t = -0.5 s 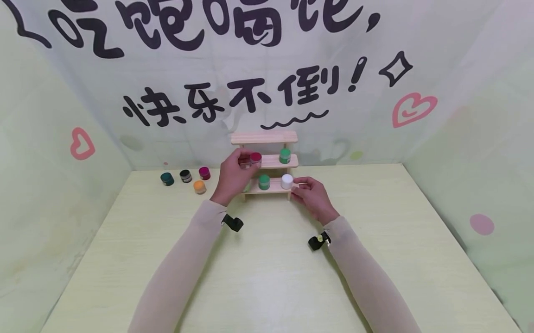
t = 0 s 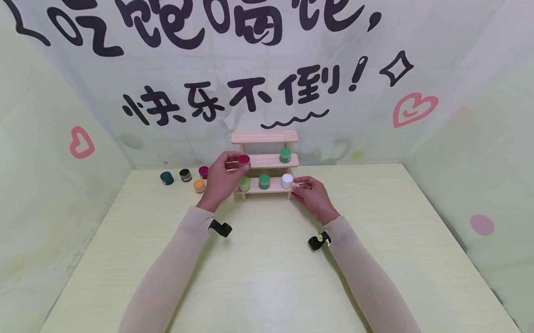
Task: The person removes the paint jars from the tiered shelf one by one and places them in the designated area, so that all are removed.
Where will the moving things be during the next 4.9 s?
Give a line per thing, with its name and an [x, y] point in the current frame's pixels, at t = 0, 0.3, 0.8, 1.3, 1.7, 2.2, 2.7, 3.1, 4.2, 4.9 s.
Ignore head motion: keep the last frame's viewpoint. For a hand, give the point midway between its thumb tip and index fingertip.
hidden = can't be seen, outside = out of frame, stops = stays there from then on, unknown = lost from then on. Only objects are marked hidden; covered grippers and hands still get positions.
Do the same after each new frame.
red paint jar: [244, 162] [234, 165] [215, 167] [197, 169] [187, 176] [178, 186] [180, 189] [180, 190] hidden hidden
left hand: [246, 160] [236, 163] [217, 165] [199, 167] [188, 174] [177, 184] [178, 187] [180, 188] [182, 175] [212, 165]

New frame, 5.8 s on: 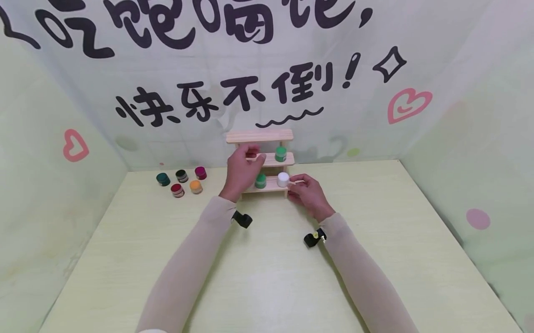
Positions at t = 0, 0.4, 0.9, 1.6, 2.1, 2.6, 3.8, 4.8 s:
green paint jar: [280, 154] [280, 154] [281, 153] [272, 160] [257, 167] [237, 177] [177, 186] [155, 193]
left hand: [263, 150] [276, 152] [284, 150] [275, 158] [259, 165] [238, 175] [177, 182] [154, 188]

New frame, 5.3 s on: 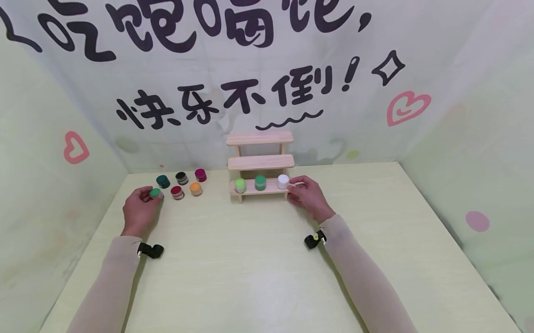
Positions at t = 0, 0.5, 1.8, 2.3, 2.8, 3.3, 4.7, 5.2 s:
lime green paint jar: [240, 185] [240, 185] [240, 185] [240, 185] [240, 185] [240, 185] [207, 197] [196, 202]
left hand: [154, 191] [150, 188] [201, 182] [227, 183] [242, 181] [243, 183] [208, 196] [197, 200]

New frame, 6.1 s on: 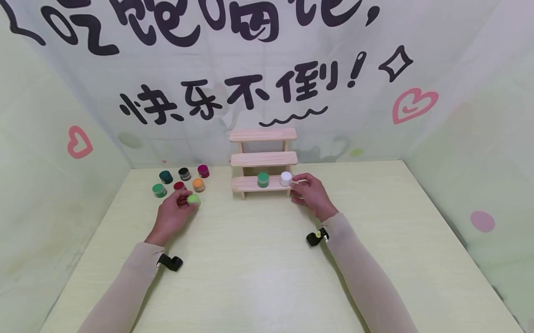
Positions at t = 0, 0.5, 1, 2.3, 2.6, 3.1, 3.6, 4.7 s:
green paint jar: [263, 179] [263, 179] [263, 179] [263, 179] [263, 180] [263, 180] [259, 181] [237, 191]
left hand: [192, 199] [192, 195] [198, 185] [255, 177] [262, 177] [266, 179] [261, 180] [239, 189]

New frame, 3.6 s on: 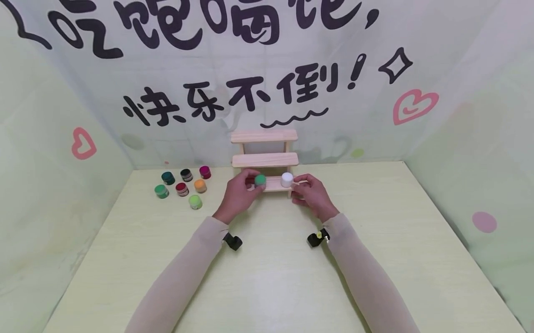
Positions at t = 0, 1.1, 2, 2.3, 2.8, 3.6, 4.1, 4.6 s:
green paint jar: [260, 182] [238, 192] [192, 199] [180, 202] [173, 203] stops
left hand: [263, 181] [240, 190] [193, 195] [182, 199] [172, 200] [173, 202] [172, 197] [179, 190]

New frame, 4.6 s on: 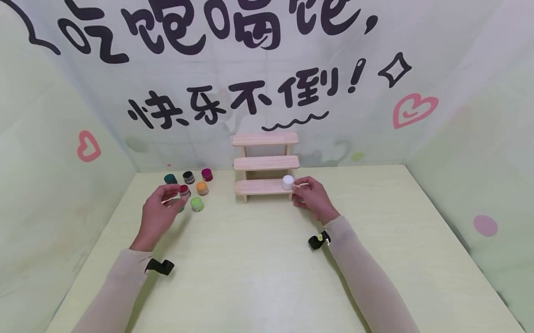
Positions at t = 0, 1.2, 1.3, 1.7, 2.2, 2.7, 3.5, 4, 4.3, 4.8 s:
white paint jar: [288, 182] [288, 182] [288, 182] [288, 182] [288, 182] [288, 181] [284, 182] [276, 187] [270, 190] [258, 193]
left hand: [181, 191] [240, 183] [244, 183] [263, 182] [277, 177] [287, 178] [287, 182] [279, 186] [273, 189] [260, 192]

